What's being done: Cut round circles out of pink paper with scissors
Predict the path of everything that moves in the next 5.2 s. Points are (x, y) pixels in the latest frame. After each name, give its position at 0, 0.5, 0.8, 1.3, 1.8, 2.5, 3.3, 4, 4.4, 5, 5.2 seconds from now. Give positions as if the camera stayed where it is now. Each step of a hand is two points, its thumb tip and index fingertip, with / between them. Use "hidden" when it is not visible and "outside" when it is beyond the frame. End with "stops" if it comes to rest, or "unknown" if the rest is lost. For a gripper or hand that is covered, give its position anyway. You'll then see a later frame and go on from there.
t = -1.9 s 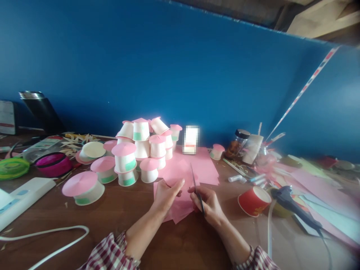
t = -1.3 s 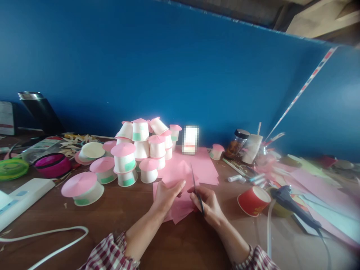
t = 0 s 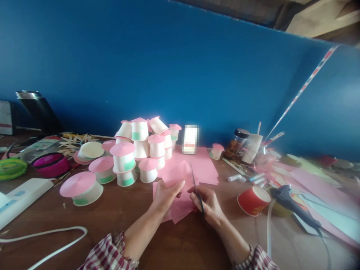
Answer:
left hand: (184, 181)/(180, 191) (183, 180)/(179, 190) (184, 179)/(180, 188) (184, 181)/(180, 192) (184, 180)/(178, 191) (187, 179)/(182, 180) (186, 180)/(182, 185) (188, 179)/(182, 182) (188, 180)/(182, 184) stops

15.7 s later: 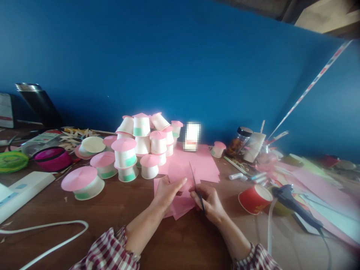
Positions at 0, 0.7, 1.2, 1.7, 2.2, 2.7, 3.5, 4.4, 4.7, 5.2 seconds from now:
black-handled scissors: (197, 191) (196, 190) (204, 183) (201, 181) stops
right hand: (190, 194)/(189, 193) (189, 192)/(191, 196) (198, 181)/(195, 182) (196, 179)/(198, 179) stops

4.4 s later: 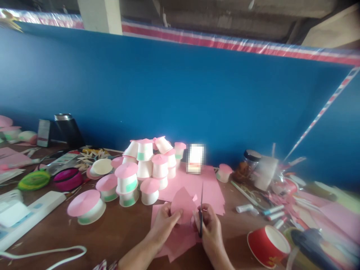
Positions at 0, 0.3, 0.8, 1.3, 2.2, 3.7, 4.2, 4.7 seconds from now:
black-handled scissors: (201, 212) (201, 212) (201, 212) (201, 213) (201, 212) (201, 212) (210, 211) (210, 211)
right hand: (194, 211)/(197, 212) (195, 211)/(199, 213) (195, 210)/(198, 212) (195, 210)/(198, 212) (195, 210)/(198, 211) (195, 210)/(198, 212) (214, 205)/(202, 201) (213, 206)/(201, 202)

